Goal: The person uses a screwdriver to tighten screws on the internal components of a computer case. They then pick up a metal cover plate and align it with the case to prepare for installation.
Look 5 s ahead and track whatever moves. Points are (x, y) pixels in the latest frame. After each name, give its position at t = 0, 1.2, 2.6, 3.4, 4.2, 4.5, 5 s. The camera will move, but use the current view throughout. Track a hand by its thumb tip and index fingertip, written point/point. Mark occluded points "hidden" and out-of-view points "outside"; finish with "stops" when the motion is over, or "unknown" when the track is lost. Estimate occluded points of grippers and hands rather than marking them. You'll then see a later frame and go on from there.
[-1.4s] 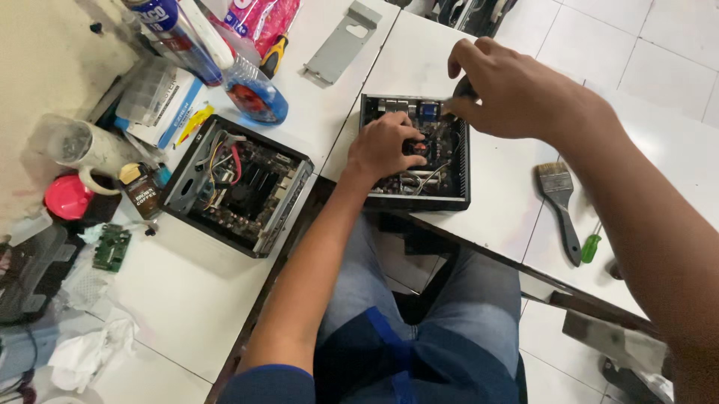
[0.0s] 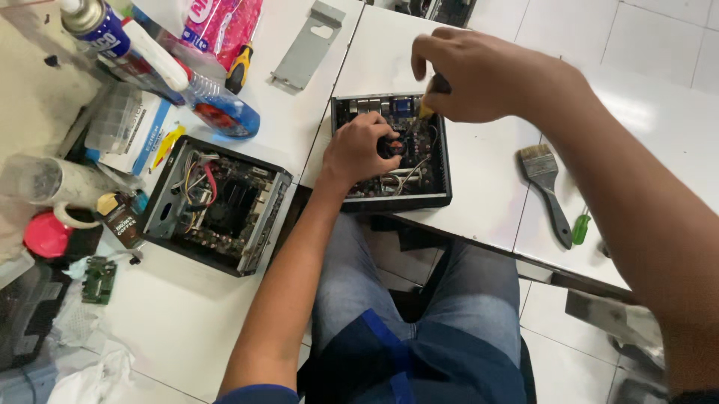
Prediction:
yellow and black screwdriver: (431, 99) (418, 78) hidden (416, 91) (415, 100) (412, 99) (403, 103)
left hand: (397, 155)/(392, 138) (398, 159)/(393, 139) (398, 158)/(393, 138) (397, 156)/(390, 141) (395, 157)/(391, 118) stops
right hand: (431, 100)/(421, 77) (413, 93)/(406, 42) (412, 77)/(426, 69) (415, 75)/(418, 70) (411, 91)/(414, 85) (406, 92)/(410, 82) (400, 82)/(413, 78)

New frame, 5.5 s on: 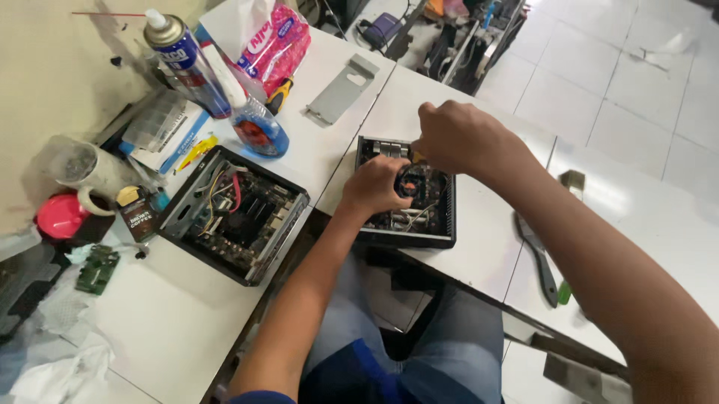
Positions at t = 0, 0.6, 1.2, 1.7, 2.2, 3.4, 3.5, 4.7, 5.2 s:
yellow and black screwdriver: (418, 155) (434, 143) (468, 150) (467, 143) (460, 145) (448, 161) (449, 159) (440, 156) (418, 143)
left hand: (408, 202)/(407, 167) (409, 201)/(409, 174) (409, 196)/(416, 181) (408, 198)/(417, 184) (409, 200)/(408, 172) (408, 198)/(405, 176) (410, 197)/(405, 178) (410, 199)/(403, 177) (410, 200)/(406, 168)
right hand: (427, 144)/(435, 128) (441, 142)/(443, 132) (476, 151)/(480, 139) (475, 147)/(480, 132) (463, 151)/(469, 136) (448, 165)/(454, 153) (447, 163)/(453, 152) (439, 158)/(448, 150) (414, 150)/(416, 119)

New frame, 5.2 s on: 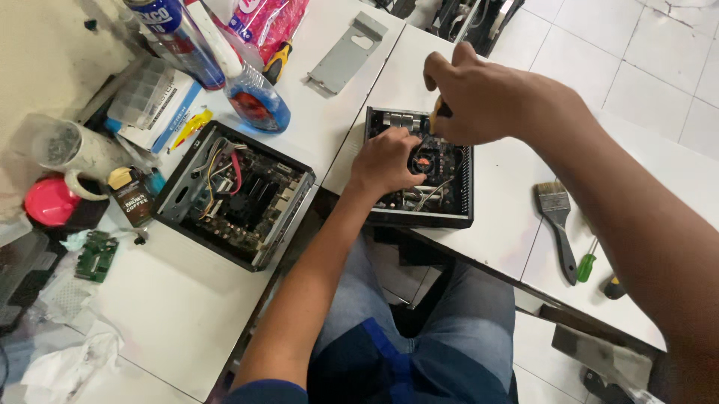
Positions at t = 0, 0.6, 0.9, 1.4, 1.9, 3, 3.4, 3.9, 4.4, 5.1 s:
yellow and black screwdriver: (439, 113) (437, 114) (441, 117) (448, 118) (448, 113) (440, 117) (448, 122) (437, 122) (444, 123) (449, 128)
right hand: (435, 122)/(436, 86) (429, 109)/(436, 96) (442, 122)/(432, 94) (446, 92)/(482, 119) (455, 120)/(445, 82) (449, 121)/(427, 96) (449, 117)/(441, 99) (427, 107)/(436, 82) (458, 127)/(434, 96) (445, 133)/(438, 107)

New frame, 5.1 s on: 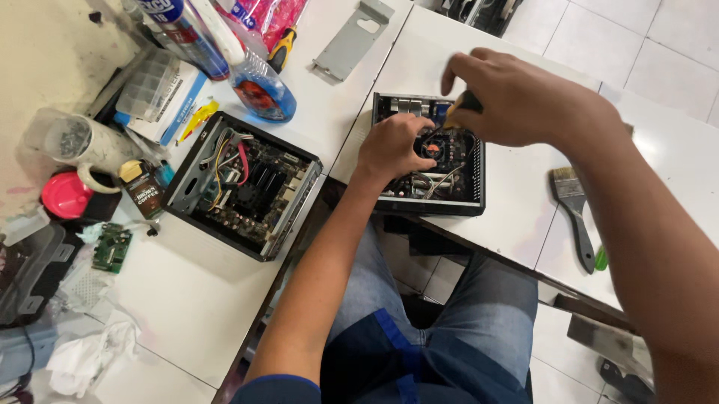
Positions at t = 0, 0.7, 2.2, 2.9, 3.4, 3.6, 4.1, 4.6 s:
yellow and black screwdriver: (457, 111) (452, 109) (452, 107) (454, 105) (483, 130) (476, 129) (472, 128) (469, 128)
left hand: (432, 162)/(432, 124) (433, 162)/(431, 126) (429, 164)/(422, 137) stops
right hand: (454, 117)/(446, 90) (451, 117)/(442, 88) (445, 82)/(471, 89) (454, 109)/(446, 84) (484, 132)/(482, 117) (475, 132)/(474, 116) stops

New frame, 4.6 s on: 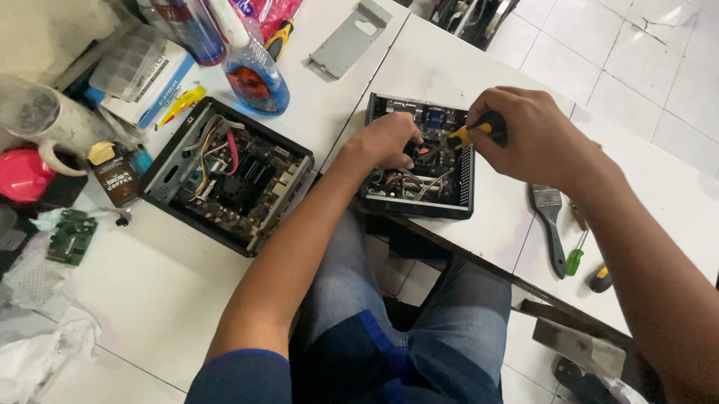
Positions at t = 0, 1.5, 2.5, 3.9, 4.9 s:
yellow and black screwdriver: (471, 132) (449, 123) (452, 128) (459, 104) (469, 129)
right hand: (474, 134)/(472, 125) (441, 97)/(468, 98) (439, 116)/(446, 110) (454, 107)/(446, 87) (467, 135)/(459, 114)

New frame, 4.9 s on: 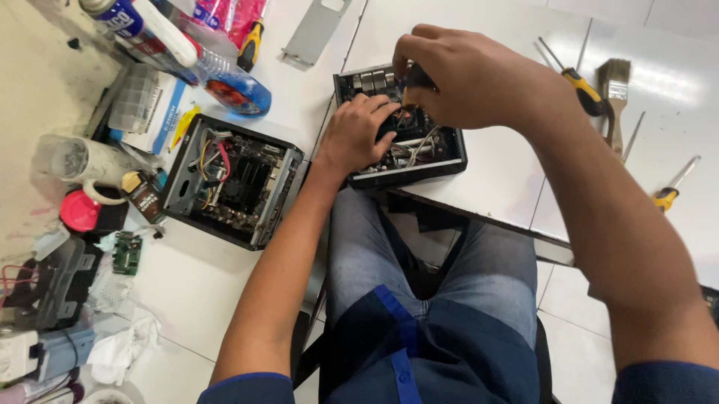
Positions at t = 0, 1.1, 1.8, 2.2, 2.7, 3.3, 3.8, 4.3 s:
yellow and black screwdriver: (413, 88) (407, 93) (402, 94) (401, 92) (394, 94) (393, 82) (398, 88) (397, 91)
right hand: (411, 95)/(402, 74) (393, 71)/(402, 59) (388, 69)/(415, 71) (381, 61)/(401, 52) (392, 105)/(381, 70) (389, 79)/(387, 60) (410, 93)/(395, 73) (406, 95)/(391, 68)

